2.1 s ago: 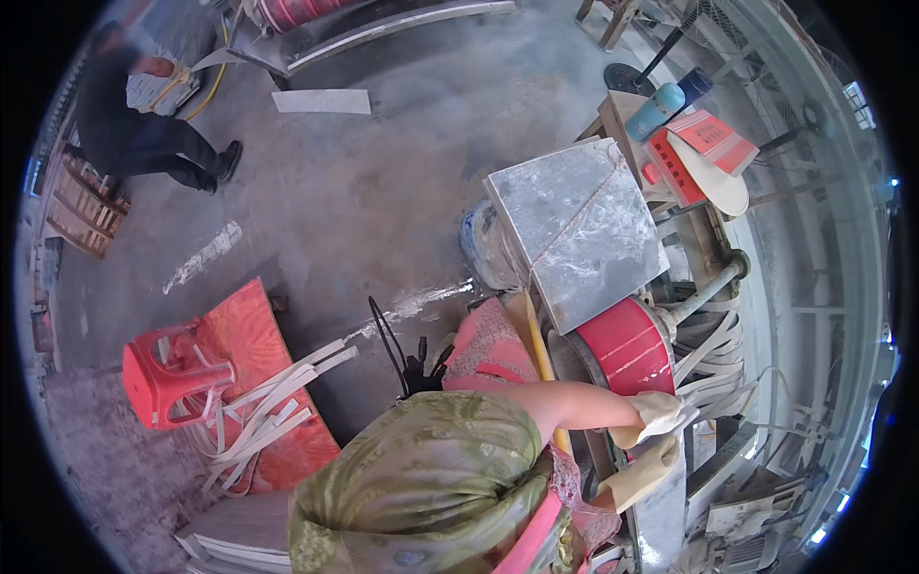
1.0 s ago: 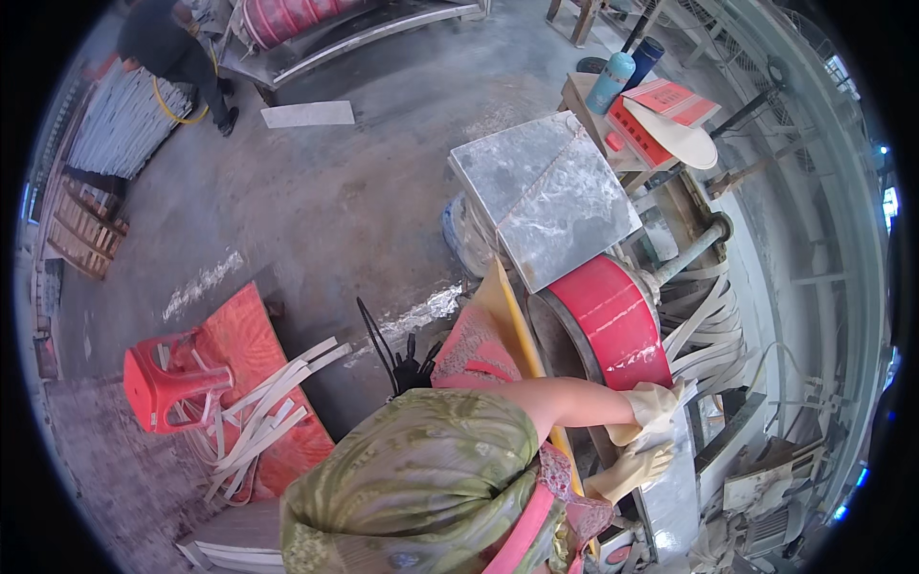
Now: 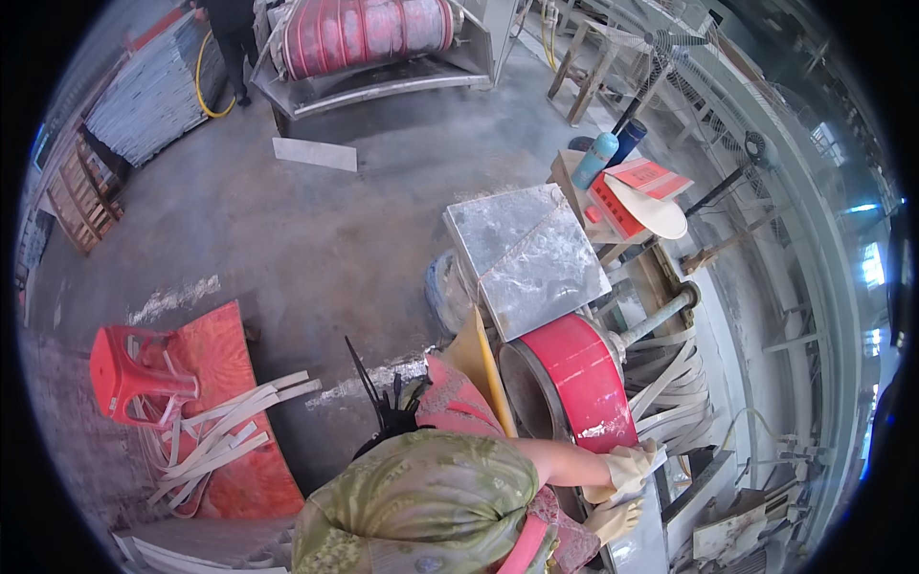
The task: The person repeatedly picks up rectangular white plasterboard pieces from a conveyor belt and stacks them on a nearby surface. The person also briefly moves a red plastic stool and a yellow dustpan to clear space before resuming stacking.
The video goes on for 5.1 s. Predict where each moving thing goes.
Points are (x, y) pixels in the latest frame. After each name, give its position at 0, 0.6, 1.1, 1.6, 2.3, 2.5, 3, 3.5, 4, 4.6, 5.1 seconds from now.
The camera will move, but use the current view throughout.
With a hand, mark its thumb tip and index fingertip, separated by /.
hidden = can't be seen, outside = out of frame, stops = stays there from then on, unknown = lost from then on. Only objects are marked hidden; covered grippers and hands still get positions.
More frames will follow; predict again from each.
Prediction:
stack of white rectangular tiles: (652, 459) (657, 460) (654, 458) (654, 464) (638, 461) (626, 455) (627, 452) (608, 461) (603, 463) (628, 454) (626, 449)
white rectangular tile: hidden hidden hidden hidden (656, 560) (653, 559) (660, 541) hidden hidden hidden hidden
left hand: (639, 480)/(644, 439) (641, 483)/(657, 440) (642, 479)/(656, 432) (642, 479)/(663, 430) (644, 470)/(655, 431) (635, 470)/(657, 416) (638, 462)/(665, 417) (632, 469)/(644, 464) (631, 452)/(644, 448) (682, 412)/(674, 422) (675, 441)/(659, 455)
right hand: (621, 497)/(644, 500) (647, 497)/(649, 497) (642, 518)/(646, 520) (639, 512)/(649, 514) (633, 500)/(637, 488) (627, 520)/(635, 521) (651, 537)/(645, 531) (646, 523)/(658, 534) (650, 548)/(649, 544) (620, 480)/(622, 480) (591, 431)/(608, 490)

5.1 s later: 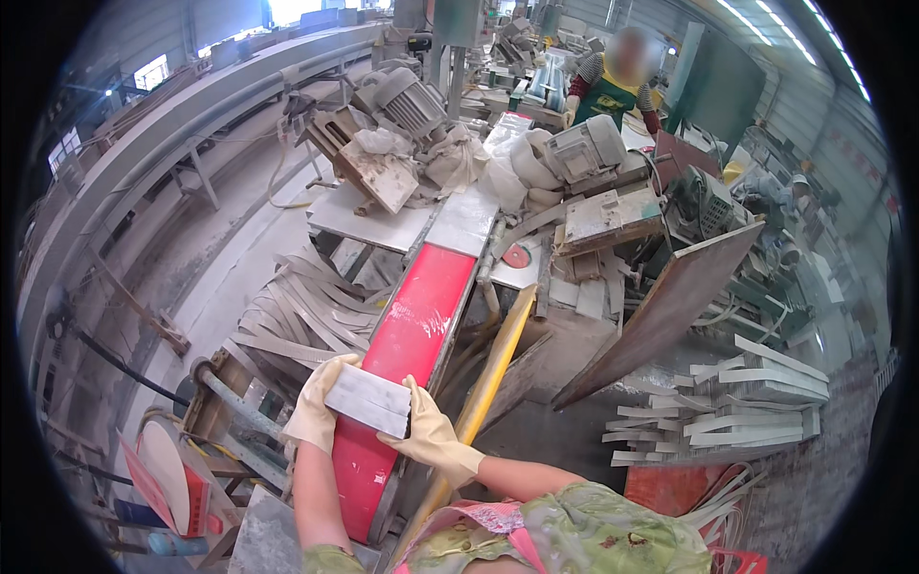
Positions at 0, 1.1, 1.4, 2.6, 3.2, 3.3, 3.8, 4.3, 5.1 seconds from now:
stack of white rectangular tiles: (369, 400) (352, 434) (349, 423) (731, 538) (793, 463) (800, 454) (809, 431) (805, 429) (807, 422)
left hand: (330, 366)/(351, 362) (364, 469)/(312, 419) (350, 456)/(325, 413) (757, 525)/(739, 524) (806, 444)/(792, 452) (811, 438)/(797, 443) (819, 413)/(808, 420) stops
right hand: (380, 440)/(413, 373) (389, 453)/(368, 379) (378, 438)/(365, 387) (728, 554)/(713, 548) (793, 482)/(782, 476) (804, 469)/(792, 463) (811, 444)/(799, 441) (801, 446)/(793, 439) (801, 426)/(810, 419)

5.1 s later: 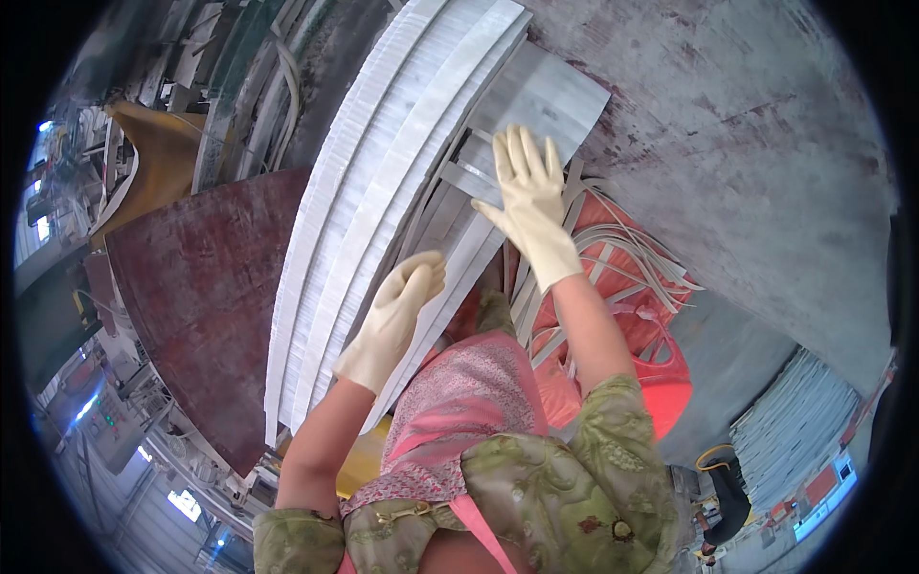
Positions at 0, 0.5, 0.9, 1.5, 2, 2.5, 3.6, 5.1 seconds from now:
red plastic stool: (653, 373) (653, 373) (653, 373) (653, 373) (653, 373) (653, 373) (653, 373) (625, 444)
left hand: (424, 268)/(437, 256) (399, 309)/(411, 298) (382, 300)/(394, 288) (372, 197)/(360, 154) unknown
right hand: (477, 203)/(499, 138) (467, 191)/(492, 127) (472, 194)/(474, 150) (556, 201)/(571, 177) (569, 182)/(549, 163) (553, 299)/(572, 271) (539, 428)/(531, 429) (624, 483)/(633, 468)

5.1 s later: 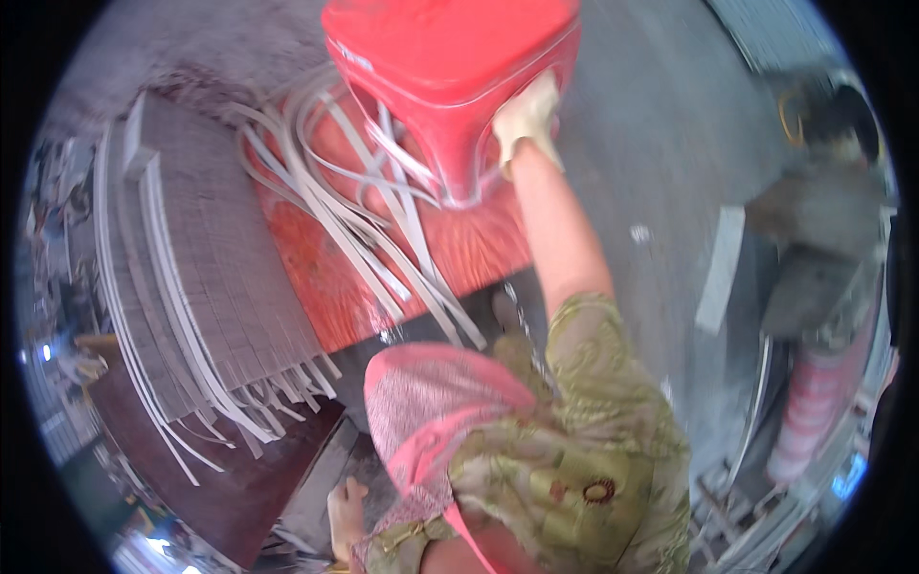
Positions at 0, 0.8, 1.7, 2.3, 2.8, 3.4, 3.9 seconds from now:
red plastic stool: (452, 72) (623, 358) (563, 402) (549, 392) (551, 395) (584, 425) (584, 425)
left hand: (351, 478)/(356, 488) (337, 394)/(334, 401) (551, 441)/(547, 448) (617, 418)/(616, 430) (500, 341)/(506, 340) (479, 399)/(473, 392) (461, 386)/(454, 378)
right hand: (564, 77)/(545, 63) (653, 413)/(653, 397) (596, 449)/(588, 437) (582, 441)/(578, 433) (575, 441)/(572, 437) (566, 407)/(551, 388) (631, 465)/(641, 451)

